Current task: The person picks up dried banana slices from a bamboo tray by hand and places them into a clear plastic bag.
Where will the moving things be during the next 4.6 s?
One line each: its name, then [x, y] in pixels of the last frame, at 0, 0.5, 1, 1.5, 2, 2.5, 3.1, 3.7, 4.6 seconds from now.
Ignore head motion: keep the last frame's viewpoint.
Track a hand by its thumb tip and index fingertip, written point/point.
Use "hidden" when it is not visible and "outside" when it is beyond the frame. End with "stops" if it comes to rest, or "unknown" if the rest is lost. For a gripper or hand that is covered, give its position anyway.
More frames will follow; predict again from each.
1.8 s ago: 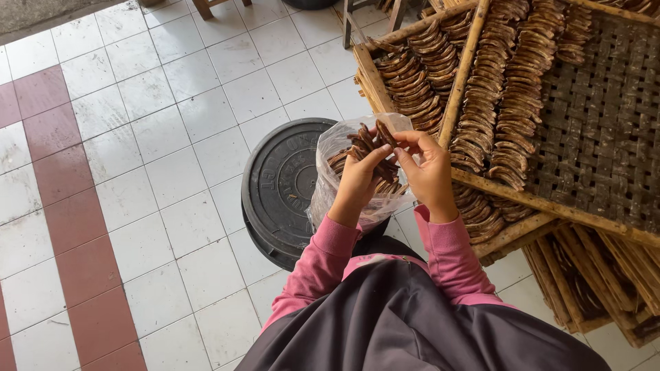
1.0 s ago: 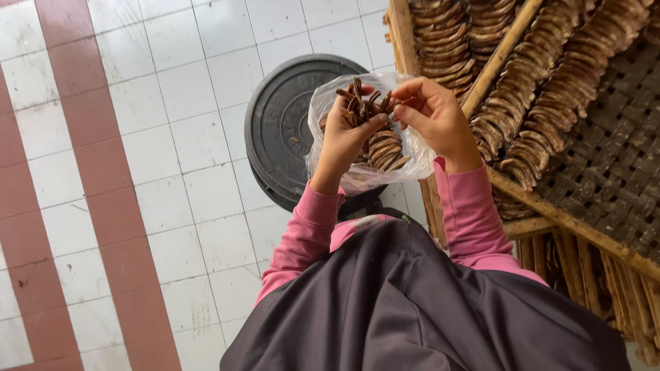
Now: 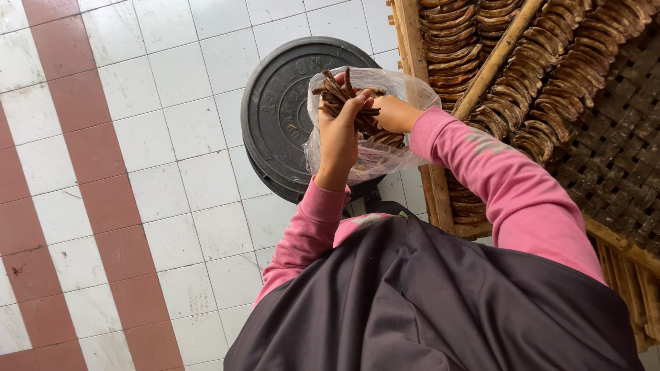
bunch of dried banana slices: [338, 96] [346, 97] [328, 98] [337, 95] [337, 93] [327, 98] [329, 98] [331, 99] [323, 98]
left hand: [360, 96]/[347, 74] [366, 100]/[352, 79] [350, 101]/[333, 84] [353, 100]/[341, 86] [353, 99]/[343, 88] [344, 99]/[333, 87] [347, 99]/[335, 88] [346, 96]/[340, 89] [336, 95]/[330, 94]
right hand: [368, 113]/[368, 119] [364, 104]/[355, 97] [377, 95]/[370, 94] [377, 107]/[372, 110] [363, 102]/[359, 99] [371, 90]/[361, 89] [373, 102]/[371, 104] [348, 93]/[343, 87] [366, 97]/[362, 97]

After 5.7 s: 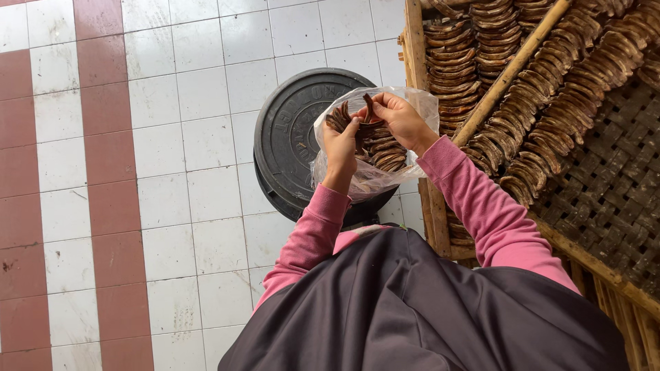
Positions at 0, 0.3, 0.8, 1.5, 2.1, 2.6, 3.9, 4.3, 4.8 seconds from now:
right hand: [374, 102]/[368, 105] [377, 109]/[373, 110] [378, 114]/[378, 115] [371, 116]/[363, 115] [377, 114]/[375, 108] [373, 118]/[374, 114] [370, 114]/[368, 110] [361, 117]/[362, 110] [339, 136]/[339, 123]

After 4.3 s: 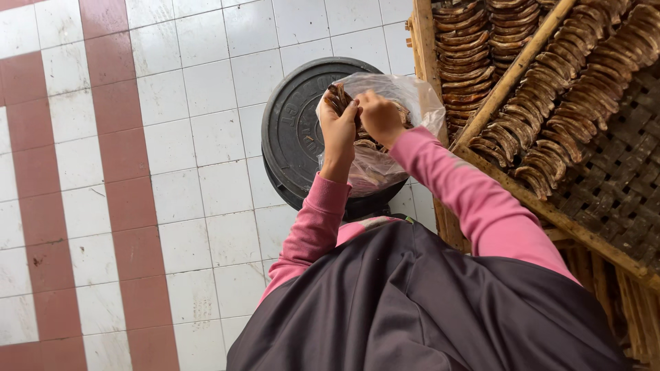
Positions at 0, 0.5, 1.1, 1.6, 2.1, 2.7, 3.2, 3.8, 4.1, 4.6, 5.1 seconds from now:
bunch of dried banana slices: [338, 100] [344, 100] [350, 109] [319, 103] [334, 107] [325, 104] [323, 116] [347, 107] [354, 121] [346, 126] hidden
left hand: [355, 101]/[348, 90] [359, 103]/[348, 88] [365, 112]/[353, 93] [336, 103]/[323, 82] [343, 107]/[333, 84] [338, 104]/[321, 80] [344, 124]/[316, 97] [359, 106]/[355, 91] [374, 114]/[354, 98] [334, 145]/[308, 100] [335, 117]/[325, 93]
right hand: [365, 106]/[365, 99] [342, 128]/[342, 113] [363, 104]/[352, 106] [367, 108]/[361, 106] [357, 105]/[358, 96] [373, 100]/[372, 98] [345, 121]/[346, 121] [363, 133]/[363, 109] [365, 125]/[365, 117] [354, 119]/[355, 116] [362, 117]/[356, 111]

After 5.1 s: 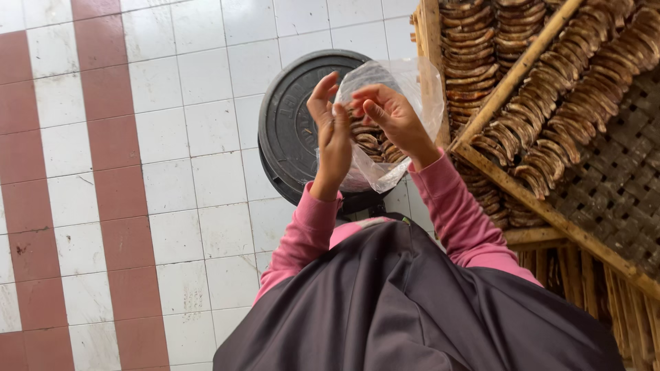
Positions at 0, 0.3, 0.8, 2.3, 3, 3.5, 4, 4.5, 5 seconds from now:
left hand: [336, 104]/[326, 80] [377, 124]/[329, 83] [355, 133]/[339, 91] [558, 184]/[572, 161] [562, 185]/[575, 162] [562, 185]/[574, 163] [562, 186]/[572, 165] [565, 183]/[577, 161] [565, 182]/[576, 159]
right hand: [364, 105]/[356, 100] [380, 103]/[376, 98] [356, 117]/[359, 118] outside outside [658, 60]/outside [657, 66]/outside [654, 64]/outside outside

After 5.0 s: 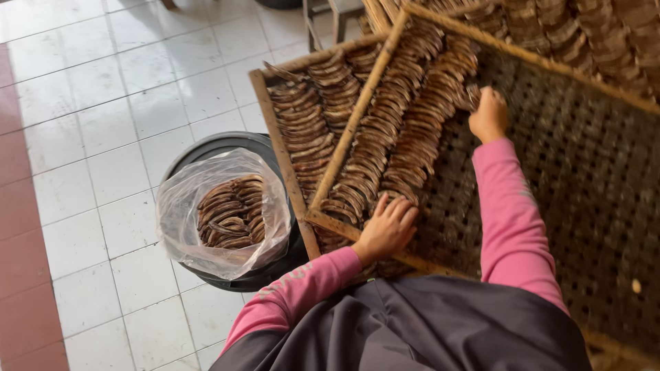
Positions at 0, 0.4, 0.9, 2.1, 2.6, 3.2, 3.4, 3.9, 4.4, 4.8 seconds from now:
bunch of dried banana slices: [469, 99] [458, 125] [296, 201] [193, 218] [179, 224] [164, 234] stops
left hand: [413, 230]/[414, 208] [411, 230]/[404, 200] [304, 197]/[300, 176] [198, 213]/[194, 194] [194, 224]/[178, 208] [182, 234]/[159, 218] stops
right hand: [476, 107]/[480, 92] [445, 137]/[450, 124] [304, 227]/[295, 192] [220, 212]/[213, 199] [208, 216]/[207, 209] [220, 230]/[223, 223] [218, 242]/[220, 233] [218, 232]/[216, 224] [231, 231]/[231, 227] [227, 232]/[231, 224]

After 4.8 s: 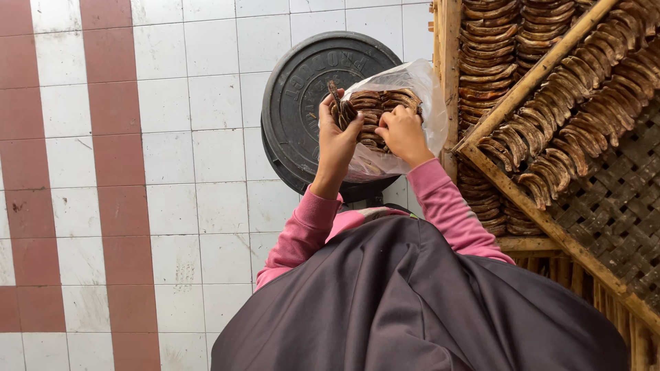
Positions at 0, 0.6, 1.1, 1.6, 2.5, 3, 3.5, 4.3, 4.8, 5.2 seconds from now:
bunch of dried banana slices: [342, 111] [350, 113] [352, 118] [352, 115] [360, 111] [348, 113] [349, 113] [352, 115] [356, 115] [352, 111]
left hand: [360, 115]/[342, 91] [362, 122]/[349, 92] [365, 122]/[356, 92] [366, 120]/[358, 92] [377, 111]/[364, 95] [365, 109]/[353, 94] [366, 109]/[351, 92] [367, 111]/[360, 96] [369, 110]/[365, 94] [366, 105]/[360, 89]
right hand: [374, 128]/[382, 122] [376, 112]/[379, 108] [368, 134]/[365, 124] [393, 106]/[378, 106] [386, 125]/[385, 108] [366, 137]/[367, 134] [375, 125]/[373, 114] [381, 117]/[375, 109] [364, 149]/[364, 142] [371, 120]/[372, 106]

